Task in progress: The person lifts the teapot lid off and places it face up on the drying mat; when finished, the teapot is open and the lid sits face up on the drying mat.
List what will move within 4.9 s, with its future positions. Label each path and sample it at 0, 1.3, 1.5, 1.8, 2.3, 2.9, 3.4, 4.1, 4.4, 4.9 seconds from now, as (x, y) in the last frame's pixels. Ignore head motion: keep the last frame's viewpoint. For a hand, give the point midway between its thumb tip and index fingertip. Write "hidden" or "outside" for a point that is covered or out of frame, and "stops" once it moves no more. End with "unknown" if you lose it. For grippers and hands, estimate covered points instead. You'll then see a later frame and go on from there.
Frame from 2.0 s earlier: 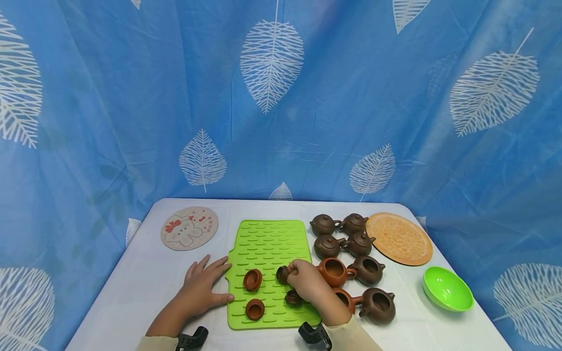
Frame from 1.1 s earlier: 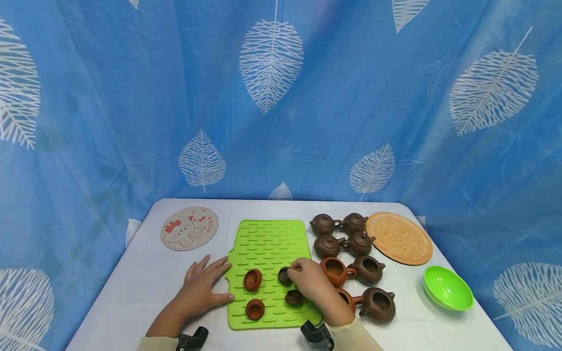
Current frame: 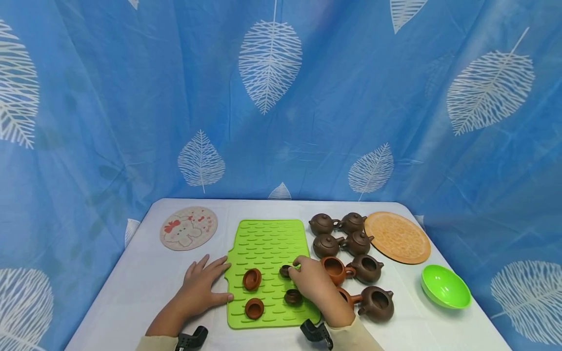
dark brown teapot lid: (326, 240) (326, 240) (326, 240) (326, 240) (326, 238) (327, 234) (322, 229) (306, 232) (298, 233) (282, 238)
right hand: (293, 269) (329, 234) (329, 237) (330, 241) (333, 240) (334, 234) (324, 231) (306, 233) (298, 234) (283, 239)

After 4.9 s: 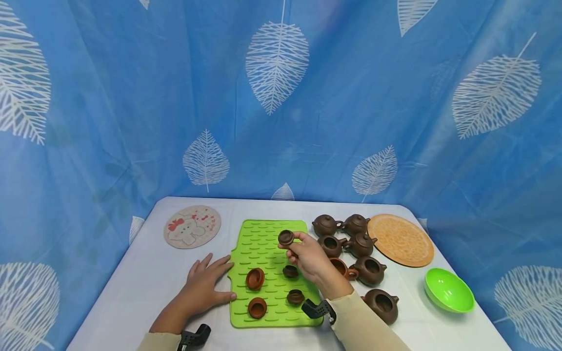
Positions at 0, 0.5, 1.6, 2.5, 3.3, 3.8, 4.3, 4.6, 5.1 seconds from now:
dark brown teapot lid: (285, 238) (271, 241) (252, 255) (253, 259) stops
right hand: (287, 239) (272, 242) (256, 256) (263, 257) (287, 239) (331, 229) (356, 233) (363, 236) (368, 239)

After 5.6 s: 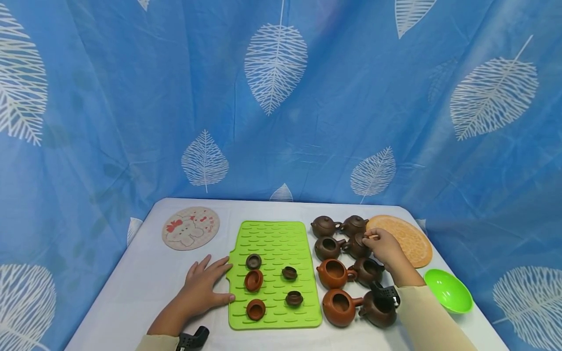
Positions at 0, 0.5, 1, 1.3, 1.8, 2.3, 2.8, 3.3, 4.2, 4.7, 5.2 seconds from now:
dark brown teapot lid: (360, 239) (362, 231) (364, 226) (359, 227) (340, 227) (313, 233) (291, 242) (284, 252) stops
right hand: (367, 239) (369, 234) (363, 227) (357, 226) (337, 228) (312, 235) (293, 245) (290, 254) (293, 258) (295, 258) (308, 227)

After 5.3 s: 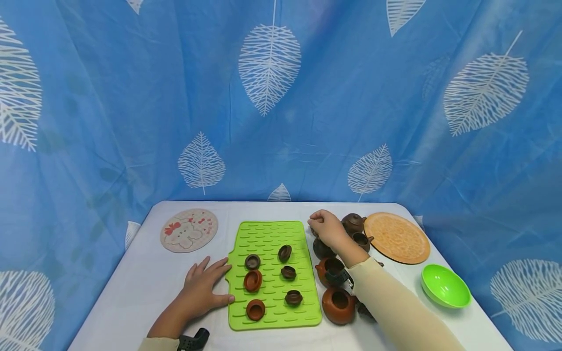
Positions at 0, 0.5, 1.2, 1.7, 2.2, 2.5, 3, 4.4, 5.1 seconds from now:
dark brown teapot lid: (321, 220) (321, 220) (322, 219) (322, 219) (321, 216) (323, 213) (322, 209) (283, 214) (256, 228)
right hand: (311, 221) (328, 213) (326, 219) (326, 219) (328, 218) (330, 216) (324, 213) (284, 217) (260, 231)

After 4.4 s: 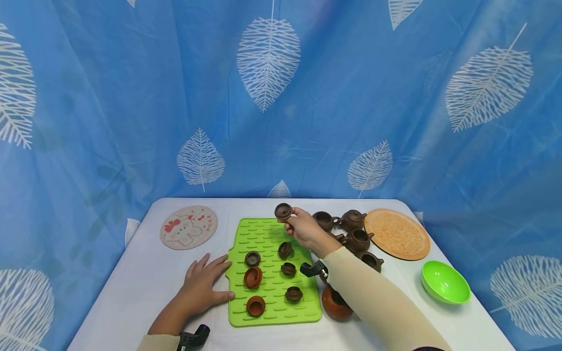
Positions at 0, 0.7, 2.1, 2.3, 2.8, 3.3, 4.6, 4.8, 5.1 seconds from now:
dark brown teapot lid: (283, 212) (256, 225) (251, 238) stops
right hand: (284, 215) (260, 229) (257, 240) (258, 240) (261, 239) (289, 226) (364, 214) (359, 214) (358, 216)

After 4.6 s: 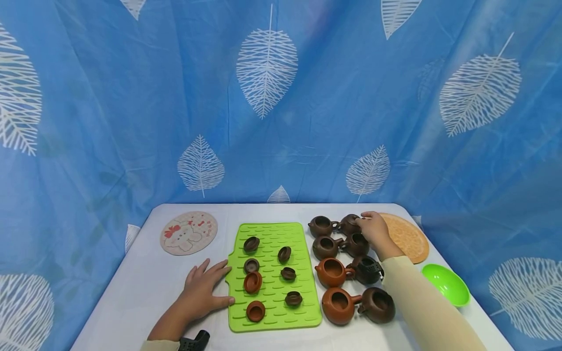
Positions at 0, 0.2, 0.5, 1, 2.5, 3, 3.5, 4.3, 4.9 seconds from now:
dark brown teapot lid: (351, 219) (351, 219) (351, 219) (351, 219) (351, 205) (336, 205) (318, 209) (290, 220) (283, 227)
right hand: (362, 218) (358, 217) (356, 219) (357, 220) (353, 207) (337, 207) (319, 209) (292, 222) (287, 230)

